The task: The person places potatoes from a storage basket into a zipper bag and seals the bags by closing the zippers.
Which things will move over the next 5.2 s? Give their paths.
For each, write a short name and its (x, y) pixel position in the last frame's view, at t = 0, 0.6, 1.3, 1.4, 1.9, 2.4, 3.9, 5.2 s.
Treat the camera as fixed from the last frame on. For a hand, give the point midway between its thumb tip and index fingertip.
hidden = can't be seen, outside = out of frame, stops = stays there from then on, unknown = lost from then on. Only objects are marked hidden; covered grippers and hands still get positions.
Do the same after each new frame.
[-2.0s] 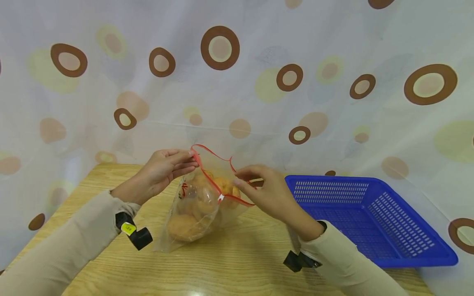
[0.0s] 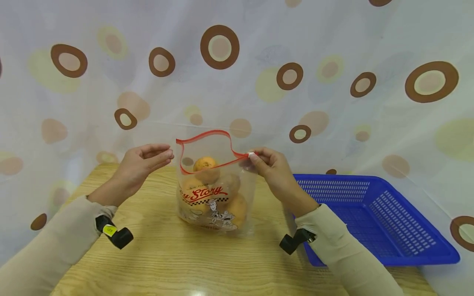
clear Toy Story zipper bag of potatoes: (214, 189) (218, 187) (214, 188) (212, 190) (216, 196) (213, 196) (215, 199) (213, 200)
left hand: (180, 150) (189, 141) (173, 146) (174, 147) (178, 154) (170, 152) (180, 160) (196, 171)
right hand: (252, 156) (262, 151) (271, 154) (271, 156) (272, 164) (269, 163) (271, 170) (272, 172)

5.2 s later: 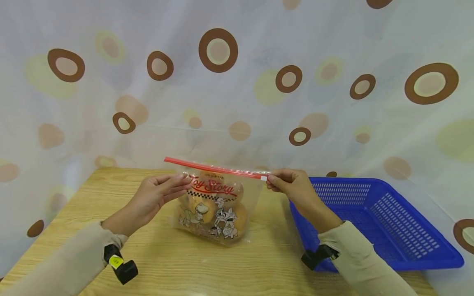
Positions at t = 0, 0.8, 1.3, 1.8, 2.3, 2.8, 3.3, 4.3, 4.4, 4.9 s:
left hand: (195, 175) (253, 179) (260, 176) (256, 175) (243, 172) (226, 168) (205, 163) (180, 158) stops

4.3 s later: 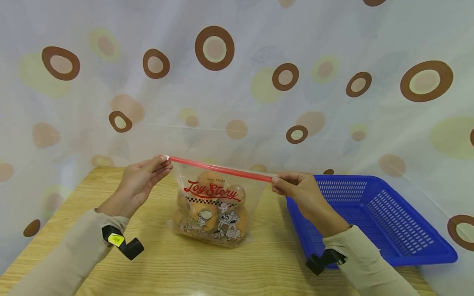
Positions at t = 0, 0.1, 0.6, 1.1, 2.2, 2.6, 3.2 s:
left hand: (177, 157) (176, 156) (175, 158) (173, 161) (175, 165) (210, 194) (222, 202)
right hand: (275, 178) (276, 177) (274, 179) (253, 202) (242, 216) (246, 216) (233, 209)

